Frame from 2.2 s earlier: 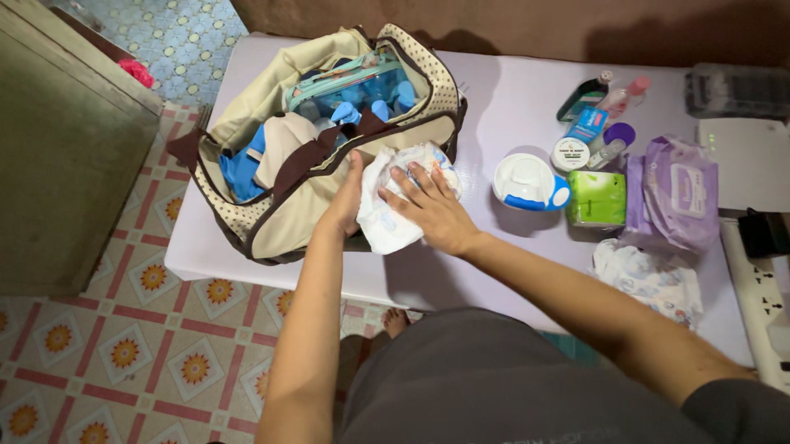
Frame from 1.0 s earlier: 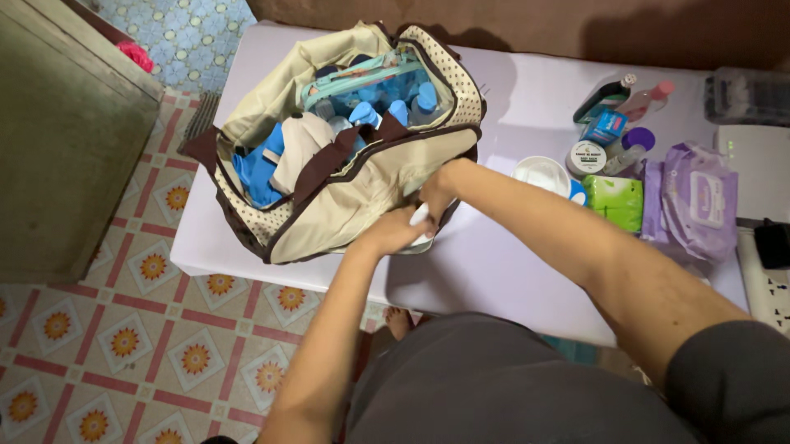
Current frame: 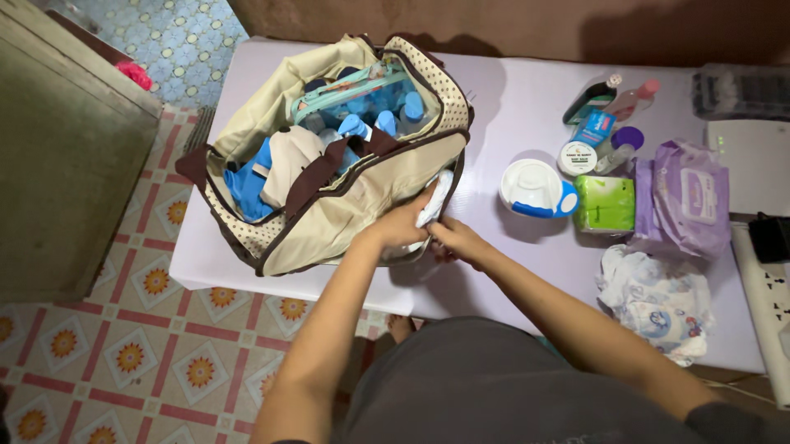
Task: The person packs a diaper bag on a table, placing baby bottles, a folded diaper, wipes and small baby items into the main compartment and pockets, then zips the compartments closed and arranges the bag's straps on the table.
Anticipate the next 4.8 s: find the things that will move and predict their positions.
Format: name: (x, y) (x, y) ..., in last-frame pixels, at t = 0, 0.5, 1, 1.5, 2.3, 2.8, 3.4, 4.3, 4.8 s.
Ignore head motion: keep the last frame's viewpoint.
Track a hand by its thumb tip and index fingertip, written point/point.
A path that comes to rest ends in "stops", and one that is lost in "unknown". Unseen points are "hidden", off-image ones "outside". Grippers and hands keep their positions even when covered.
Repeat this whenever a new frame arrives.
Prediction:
cream and brown polka-dot diaper bag: (333, 155) (331, 154) (333, 160) (327, 155) (306, 143) (306, 143) (306, 143) (360, 146) (366, 141)
white printed folded diaper: (434, 200) (442, 196) (445, 196) (434, 198) (415, 201) stops
white printed folded diaper: (660, 308) (660, 308) (660, 308) (660, 308) (665, 294) (687, 299) (495, 207) (332, 251) (319, 274)
left hand: (428, 235)/(437, 177) (430, 218)/(447, 166) (426, 214)/(453, 168) (467, 190)/(455, 147) (618, 275)/(610, 254) (652, 279)/(647, 267) (465, 220)/(459, 197) (326, 277)/(332, 270) (305, 284)/(314, 273)
right hand: (433, 229)/(431, 237) (431, 227)/(434, 248) (430, 225)/(435, 247) (452, 226)/(450, 234) (686, 308)/(710, 300) (703, 303)/(689, 286) (499, 230)/(486, 213) (365, 247)/(337, 230) (348, 262)/(316, 256)

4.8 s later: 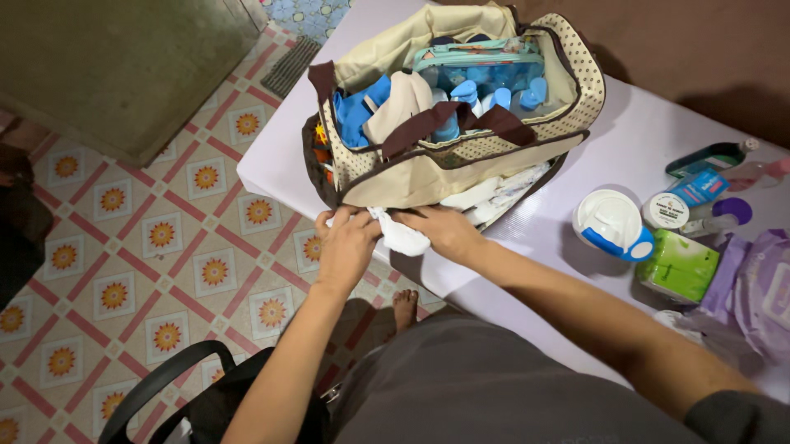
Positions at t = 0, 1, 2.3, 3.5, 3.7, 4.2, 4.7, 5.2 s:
cream and brown polka-dot diaper bag: (451, 121) (444, 121) (438, 112) stops
white printed folded diaper: (397, 231) hidden hidden (437, 217) hidden hidden hidden hidden
white printed folded diaper: (679, 326) (679, 326) (692, 369) (599, 212) (553, 172) (426, 210) (417, 228) (415, 231)
left hand: (373, 235)/(384, 228) (398, 235)/(400, 228) (663, 361)/(657, 334) (558, 227)/(565, 187) (470, 191)/(481, 174) (407, 185)/(420, 158) (391, 176)/(406, 150) (416, 163)/(414, 146)
right hand: (418, 229)/(391, 213) (416, 232)/(403, 220) (708, 398)/(736, 397) (592, 239)/(586, 220) (559, 194)/(554, 177) (422, 242)/(422, 199) (413, 263)/(397, 219) (416, 281)/(397, 225)

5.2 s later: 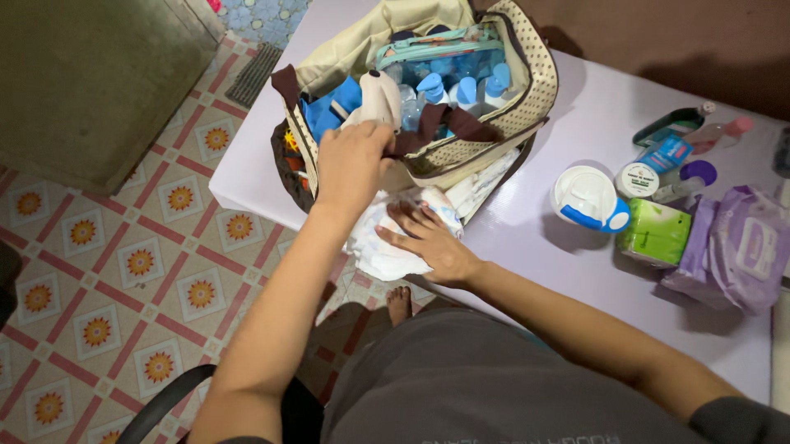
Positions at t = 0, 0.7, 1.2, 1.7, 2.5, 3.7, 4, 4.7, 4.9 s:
white printed folded diaper: (397, 232) (383, 219) (404, 236) (412, 227) (396, 215) (394, 208) (396, 212) (394, 190) (394, 190)
left hand: (391, 163)/(387, 147) (394, 160)/(395, 147) (406, 181)/(400, 165) (406, 169)/(395, 152) (374, 223)/(375, 201) (379, 204)/(377, 193) (383, 224)/(382, 198) (329, 98)/(333, 87) (249, 23)/outside
right hand: (403, 281)/(378, 227) (374, 246)/(362, 212) (375, 245)/(373, 215) (368, 243)/(361, 215) (401, 233)/(381, 202) (405, 196)/(399, 182) (411, 216)/(398, 191) (450, 106)/(420, 108) outside

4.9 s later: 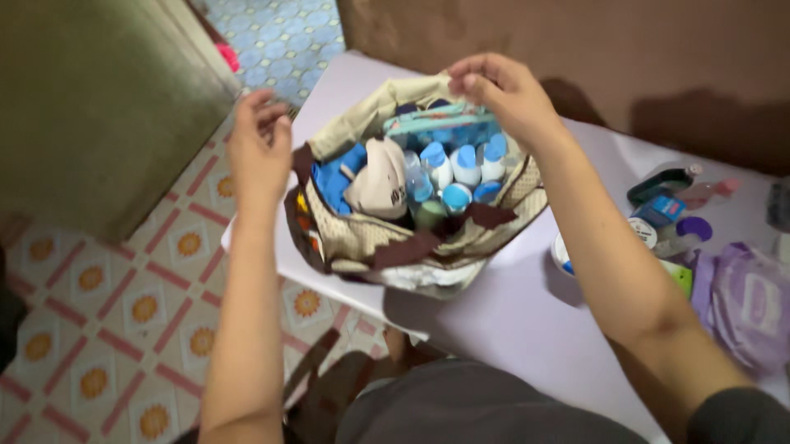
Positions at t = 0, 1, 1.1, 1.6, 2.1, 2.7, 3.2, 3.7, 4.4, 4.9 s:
cream and brown polka-dot diaper bag: (420, 185) (460, 214) (458, 212) (450, 211) (437, 203) (429, 196) (429, 196) (431, 203) (431, 197) (424, 192)
left hand: (282, 120)/(269, 94) (363, 153)/(375, 159) (369, 150)/(382, 157) (381, 136)/(391, 142) (354, 134)/(365, 134) (306, 123)/(308, 124) (418, 289)/(415, 298) (402, 313)/(409, 315) (384, 290)/(398, 279) (419, 292)/(425, 285)
right hand: (464, 82)/(453, 74) (459, 88)/(461, 74) (462, 79)/(462, 63) (459, 67)/(461, 54) (461, 71)/(470, 52) (529, 123)/(531, 95) (580, 216)/(592, 213) (510, 282)/(501, 274) (510, 273)/(488, 263) (457, 296)/(448, 294)

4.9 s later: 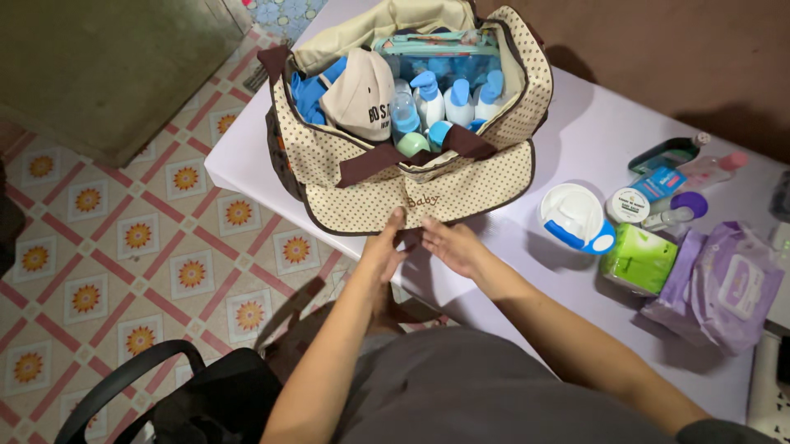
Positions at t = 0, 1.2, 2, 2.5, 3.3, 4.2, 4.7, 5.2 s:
cream and brown polka-dot diaper bag: (410, 113) (416, 101) (417, 95) (406, 95) (406, 99) (408, 101) (406, 96) (402, 101)
left hand: (395, 212)/(404, 212) (397, 185)/(411, 182) (410, 184)/(408, 188) (404, 184)/(387, 178) (392, 192)/(389, 194) (394, 204)/(397, 199) (391, 204)/(382, 197) (395, 218)/(393, 205)
right hand: (434, 222)/(426, 221) (417, 188)/(409, 186) (423, 178)/(413, 184) (416, 174)/(406, 176) (414, 188)/(412, 182) (421, 205)/(418, 202) (419, 186)/(413, 182) (414, 186)/(413, 183)

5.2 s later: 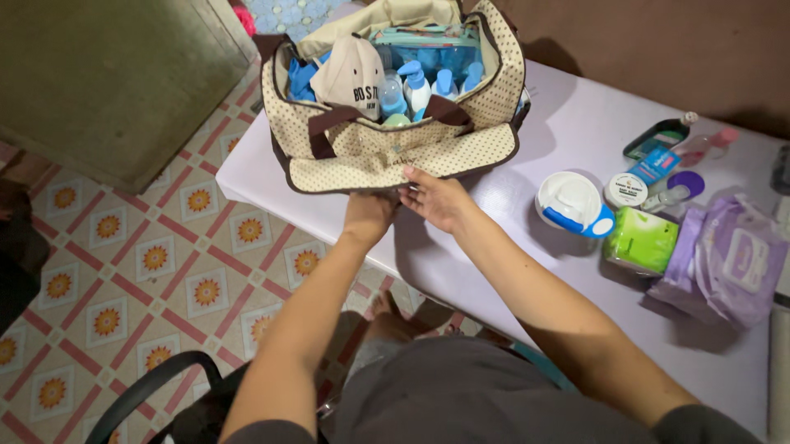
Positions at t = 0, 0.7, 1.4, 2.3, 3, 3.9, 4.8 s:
cream and brown polka-dot diaper bag: (395, 99) (400, 86) (400, 90) (400, 104) (395, 108) (413, 96) (401, 99)
left hand: (395, 210)/(392, 199) (400, 156)/(392, 137) (394, 160)/(388, 146) (403, 193)/(385, 175) (338, 202)/(335, 190) (323, 96)/(316, 80) (281, 14)/(277, 25)
right hand: (409, 173)/(408, 172) (423, 135)/(420, 140) (414, 168)/(429, 161) (439, 181)/(443, 186) (483, 168)/(484, 166) (477, 97)/(477, 97) (427, 177)/(461, 158)

